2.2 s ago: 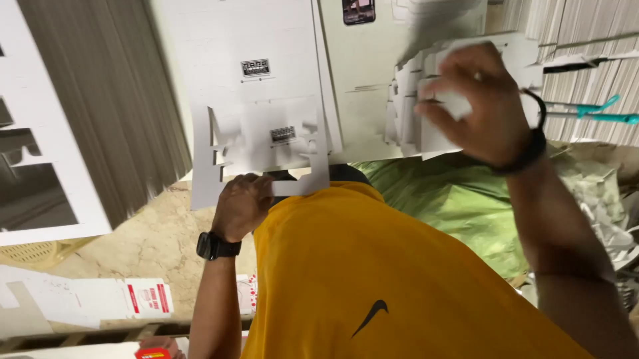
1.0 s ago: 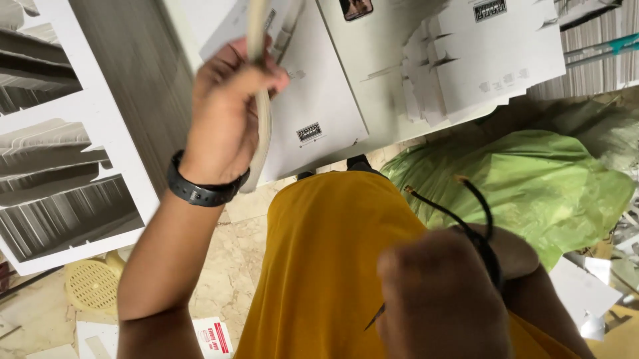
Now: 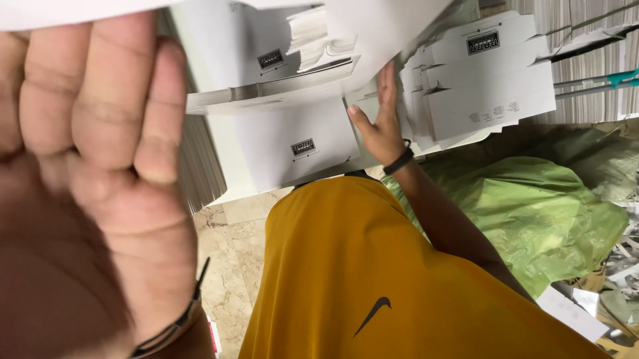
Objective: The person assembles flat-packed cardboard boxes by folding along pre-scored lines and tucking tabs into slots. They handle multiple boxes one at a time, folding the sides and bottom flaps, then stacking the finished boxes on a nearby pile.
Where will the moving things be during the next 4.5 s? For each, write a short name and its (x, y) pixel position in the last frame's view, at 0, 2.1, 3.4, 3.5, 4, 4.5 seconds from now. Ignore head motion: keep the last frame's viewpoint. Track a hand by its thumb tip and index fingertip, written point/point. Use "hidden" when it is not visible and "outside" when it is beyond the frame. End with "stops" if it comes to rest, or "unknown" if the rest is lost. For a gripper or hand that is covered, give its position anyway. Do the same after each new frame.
bundle of white die-cut cardboard sheets: hidden (272, 94) (280, 114) stops
right hand: (353, 105)/(391, 66) (345, 135)/(351, 149) (343, 178)/(356, 149) (342, 184)/(355, 152) (353, 185)/(355, 157) (349, 185)/(354, 159)

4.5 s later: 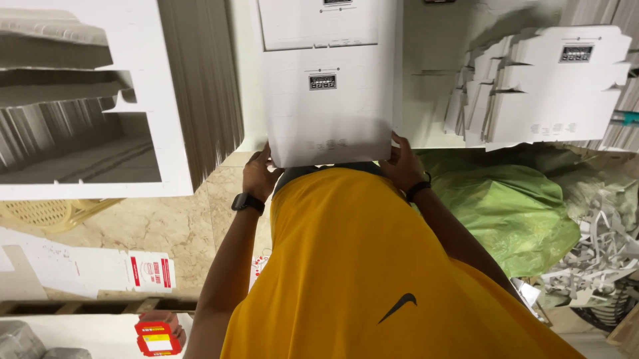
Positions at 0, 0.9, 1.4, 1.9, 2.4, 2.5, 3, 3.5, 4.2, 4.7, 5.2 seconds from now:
left hand: (284, 171)/(269, 142) (285, 142)/(272, 145) (282, 132)/(268, 133) (282, 133)/(267, 136) (275, 135)/(266, 139) (274, 137)/(265, 139) (279, 153)/(271, 154) (284, 153)/(278, 162) (276, 168)/(290, 156) (280, 169)/(298, 163) (275, 167)/(291, 158)
right hand: (381, 162)/(391, 135) (363, 144)/(365, 139) (285, 140)/(306, 147) (278, 130)/(297, 143) (279, 130)/(296, 140) (279, 129)/(296, 141) (275, 131)/(297, 141) (273, 131)/(294, 142) (316, 148)/(337, 153) (316, 147)/(332, 151) (314, 148)/(332, 150)

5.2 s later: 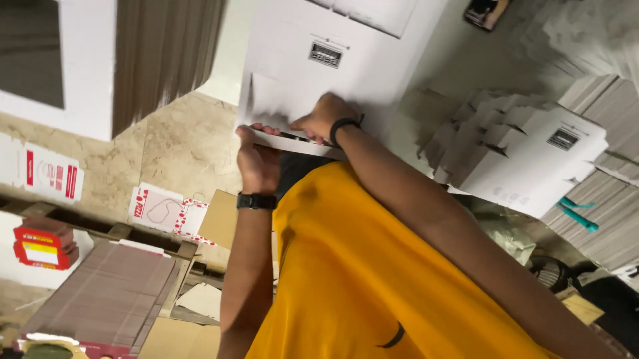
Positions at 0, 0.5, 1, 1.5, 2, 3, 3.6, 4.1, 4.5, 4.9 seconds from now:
bundle of white die-cut cardboard sheets: (333, 42) (331, 35) (334, 29) (332, 26) (328, 27) (329, 32) (328, 36) (328, 30) (331, 33) (333, 35)
left hand: (238, 127)/(260, 124) (249, 111)/(221, 99) (247, 111)/(235, 110) (243, 106)/(235, 105) (290, 125)/(293, 93) (343, 145)/(375, 85) (352, 129)/(371, 76) (259, 38)/(245, 8) (284, 24)/outside (319, 32)/outside
right hand: (290, 126)/(309, 135) (296, 123)/(310, 134) (318, 100)/(324, 114) (360, 135)/(356, 144) (368, 146)/(347, 146) (359, 142)/(350, 152) (348, 127)/(340, 139) (349, 140)/(370, 135) (349, 135)/(382, 128) (340, 108)/(350, 100)

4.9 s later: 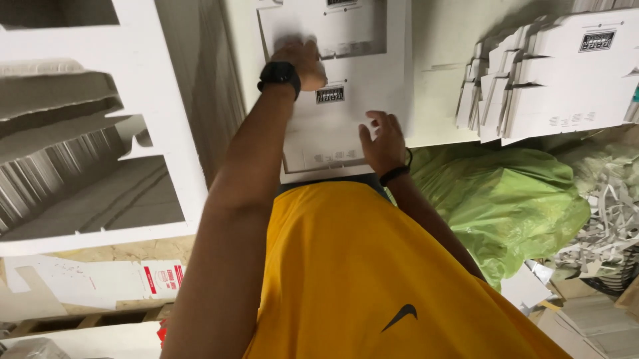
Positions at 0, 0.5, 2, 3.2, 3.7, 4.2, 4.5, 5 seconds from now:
left hand: (320, 79)/(316, 52) (313, 78)/(318, 67) (298, 95)/(302, 74) (314, 89)/(303, 87) (277, 90)/(270, 71) (285, 113)/(276, 108) (291, 116)/(279, 110) (285, 127)/(278, 113)
right hand: (364, 126)/(369, 115) (318, 96)/(323, 112) (316, 90)/(323, 112) (310, 107)/(317, 124) (293, 98)/(303, 118) (292, 103)/(309, 124) (293, 104)/(306, 121) (298, 110)/(308, 127)

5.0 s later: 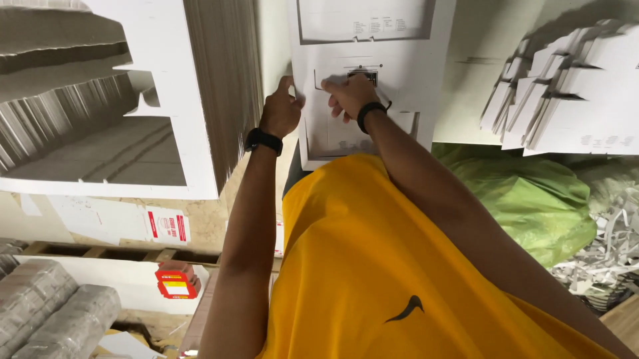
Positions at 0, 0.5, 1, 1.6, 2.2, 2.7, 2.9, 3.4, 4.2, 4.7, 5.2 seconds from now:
left hand: (302, 104)/(298, 87) (303, 104)/(296, 97) (302, 106)/(295, 99) (317, 119)/(298, 101) (310, 126)/(295, 114) (318, 124)/(302, 113) (309, 123)/(294, 107) (326, 124)/(310, 110) (304, 119)/(297, 111) (310, 124)/(288, 99) (410, 84)/(349, 43)
right hand: (319, 89)/(326, 108) (309, 108)/(326, 127) (307, 107)/(324, 125) (312, 104)/(325, 121) (310, 106)/(324, 123) (317, 105)/(322, 121) (321, 118)/(332, 132) (335, 131)/(341, 139) (431, 87)/(440, 77) (421, 72)/(438, 72) (425, 71)/(440, 92)

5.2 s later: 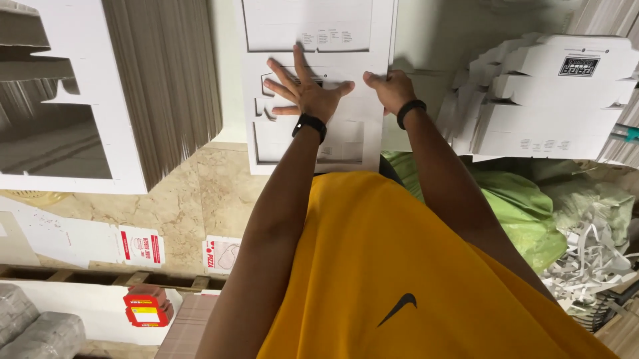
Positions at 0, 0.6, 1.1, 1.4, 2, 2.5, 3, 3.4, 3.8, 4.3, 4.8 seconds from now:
left hand: (354, 87)/(291, 46) (356, 87)/(283, 49) (357, 87)/(281, 50) (357, 89)/(282, 49) (351, 88)/(277, 49) (351, 87)/(277, 50) (353, 85)/(278, 50) (359, 101)/(297, 52) stops
right hand: (366, 74)/(381, 94) (367, 75)/(379, 92) (365, 75)/(374, 93) (367, 81)/(381, 95) (359, 82)/(377, 98) (356, 74)/(366, 83) (367, 83)/(380, 83) (372, 98)/(386, 110) (372, 99)/(384, 112) (372, 100)/(379, 111) (357, 115)/(374, 133)

